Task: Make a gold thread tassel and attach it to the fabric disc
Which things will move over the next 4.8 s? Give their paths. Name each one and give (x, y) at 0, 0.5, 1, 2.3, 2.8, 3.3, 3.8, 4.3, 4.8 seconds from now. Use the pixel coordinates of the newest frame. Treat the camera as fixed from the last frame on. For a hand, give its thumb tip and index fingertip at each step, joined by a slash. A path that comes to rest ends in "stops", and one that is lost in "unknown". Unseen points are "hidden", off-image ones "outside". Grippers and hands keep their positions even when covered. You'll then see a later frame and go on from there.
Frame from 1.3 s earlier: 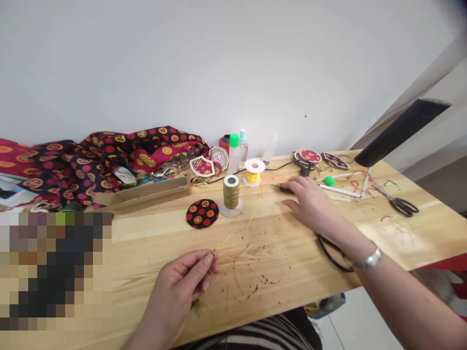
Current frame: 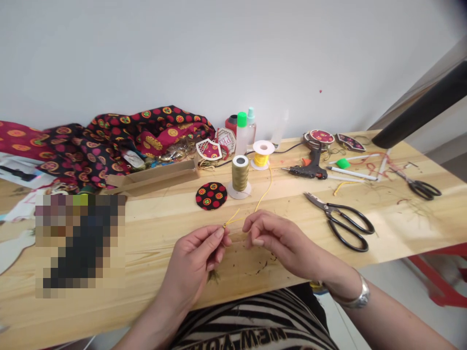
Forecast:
gold thread tassel with yellow cord: (224, 227) (222, 224) (228, 231) (185, 258) (195, 245) (202, 235) (219, 237) (219, 229) (237, 237)
single strand of gold thread: (246, 236) (253, 229) (246, 229) (201, 185) (276, 179) (255, 229) (242, 238) (260, 226) (241, 247)
left hand: (228, 232)/(230, 233) (225, 228)/(228, 232) (231, 235)/(235, 232) (186, 264)/(186, 257) unknown
right hand: (258, 238)/(259, 249) (268, 221)/(271, 230) (257, 226)/(255, 235) (226, 131)/(214, 140) unknown

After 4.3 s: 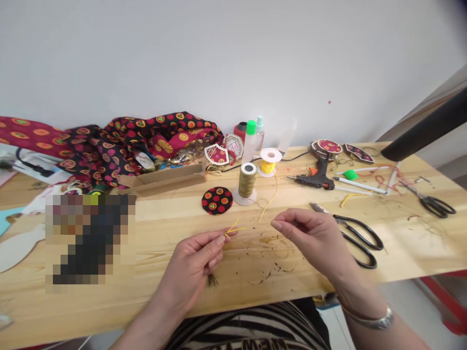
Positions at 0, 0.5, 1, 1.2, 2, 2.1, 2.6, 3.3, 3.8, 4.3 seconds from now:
gold thread tassel with yellow cord: (225, 235) (243, 244) (250, 258) (247, 254) (242, 244) (242, 244) (257, 266) (247, 250) (247, 249) (251, 252)
single strand of gold thread: (266, 235) (247, 255) (249, 249) (250, 243) (242, 256) (242, 257) (250, 265) (262, 279) (261, 279) hidden
left hand: (228, 238)/(233, 236) (246, 246)/(248, 252) (253, 259)/(251, 275) (250, 257)/(251, 266) (241, 244)/(242, 255) (241, 245)/(242, 256) (254, 266)/(252, 284) (249, 253)/(251, 264) (249, 252)/(251, 266) (253, 254)/(255, 270)
right hand: (272, 226)/(273, 233) (251, 254)/(250, 265) (250, 244)/(250, 249) (249, 241)/(252, 247) (249, 260)/(241, 261) (250, 264)/(243, 266) (255, 254)/(250, 265) (258, 265)/(245, 239) (250, 251)/(249, 253) (254, 250)/(252, 256)

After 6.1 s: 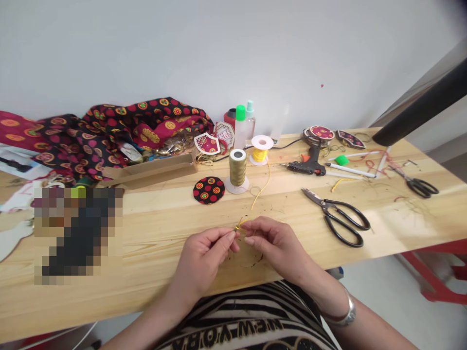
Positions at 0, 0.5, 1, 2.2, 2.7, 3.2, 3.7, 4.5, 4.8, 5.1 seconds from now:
gold thread tassel with yellow cord: (236, 229) (235, 230) (233, 228) hidden (233, 232) (230, 229) (229, 228) (246, 259) (235, 238) (234, 235)
single strand of gold thread: (253, 262) (255, 253) (251, 254) hidden (237, 240) (235, 246) (236, 247) (247, 243) (243, 245) (241, 248)
left hand: (235, 234)/(237, 248) (234, 234)/(238, 241) (233, 232)/(236, 241) (242, 254)/(248, 272) (230, 237)/(232, 255) (226, 233)/(227, 253) (226, 232)/(227, 248) (240, 257)/(243, 276) (230, 241)/(234, 251) (229, 239)/(233, 249)
right hand: (246, 238)/(241, 231) (256, 223)/(254, 229) (253, 233)/(250, 237) (245, 243)/(240, 254) (240, 243)/(235, 254) (243, 254)/(243, 271) (247, 256)/(256, 277) (252, 239)/(255, 250) (251, 248)/(256, 265) (249, 257)/(247, 273)

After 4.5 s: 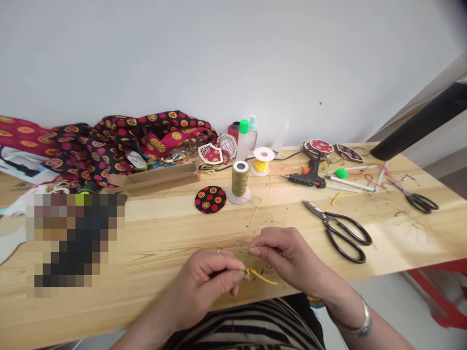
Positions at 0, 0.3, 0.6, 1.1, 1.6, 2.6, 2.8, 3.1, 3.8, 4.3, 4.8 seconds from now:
gold thread tassel with yellow cord: (247, 272) (236, 250) (236, 247) (236, 248) (242, 258) (238, 251) (239, 250) (239, 251) (250, 269) (241, 242) (243, 247)
single strand of gold thread: (249, 256) (245, 258) (242, 261) (240, 266) (241, 266) (244, 264) (241, 266) (239, 269) (250, 259) (244, 251) hidden
left hand: (241, 270)/(244, 291) (231, 253)/(235, 264) (230, 251)/(234, 261) (231, 251)/(235, 265) (237, 261)/(245, 270) (233, 257)/(238, 264) (232, 256)/(238, 267) (232, 257)/(236, 269) (244, 271)/(246, 288) (236, 248)/(241, 256) (239, 253)/(245, 264)
right hand: (254, 251)/(257, 264) (252, 261)/(257, 279) (251, 271)/(248, 288) (251, 280)/(254, 296) (266, 273)/(249, 274) (250, 269)/(252, 290) (249, 275)/(256, 297) (251, 284)/(248, 301) (253, 254)/(249, 266) (244, 252)/(239, 248) (245, 243)/(250, 262)

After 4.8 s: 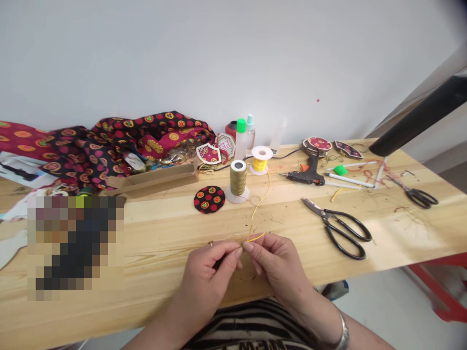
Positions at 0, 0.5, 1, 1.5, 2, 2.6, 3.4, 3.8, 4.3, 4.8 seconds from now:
gold thread tassel with yellow cord: (242, 246) (243, 248) (244, 248) (243, 248) (239, 240) (238, 241) (245, 251) (239, 243) (247, 252) (251, 267)
single strand of gold thread: hidden hidden hidden hidden (241, 257) (242, 258) (251, 248) (244, 261) (246, 263) (252, 256)
left hand: (238, 251)/(244, 262) (240, 239)/(247, 264) (246, 248)/(245, 265) (242, 248)/(244, 263) (237, 245)/(235, 267) (234, 246)/(232, 265) (239, 256)/(242, 269) (234, 248)/(234, 265) (242, 257)/(247, 270) (244, 267)/(248, 284)
right hand: (244, 242)/(249, 261) (247, 243)/(249, 261) (246, 244)/(250, 262) (245, 243)/(247, 258) (244, 260)/(243, 279) (249, 263)/(244, 281) (252, 249)/(252, 262) (251, 267)/(249, 285) (266, 277)/(252, 284) (256, 252)/(256, 269)

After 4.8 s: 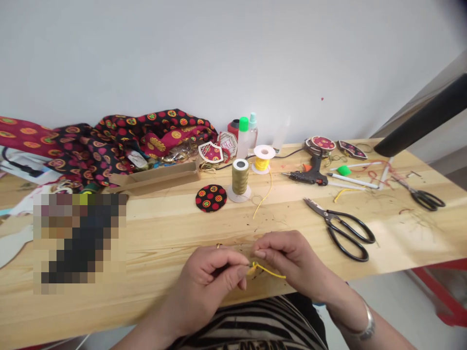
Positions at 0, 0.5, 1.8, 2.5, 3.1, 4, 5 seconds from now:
gold thread tassel with yellow cord: (252, 266) (243, 243) (226, 242) (239, 233) (248, 226) (250, 228) (258, 214)
single strand of gold thread: (253, 256) (247, 259) (231, 254) (242, 247) (251, 241) (254, 243) (264, 227)
left hand: (245, 266)/(249, 283) (236, 250)/(241, 264) (217, 248)/(220, 264) (248, 260)/(249, 277) (242, 233)/(245, 243) (245, 233)/(248, 245) (254, 219)/(259, 235)
right hand: (257, 252)/(257, 268) (254, 267)/(247, 279) (235, 257)/(232, 273) (266, 269)/(265, 277) (254, 247)/(245, 260) (261, 250)/(263, 269) (272, 231)/(272, 248)

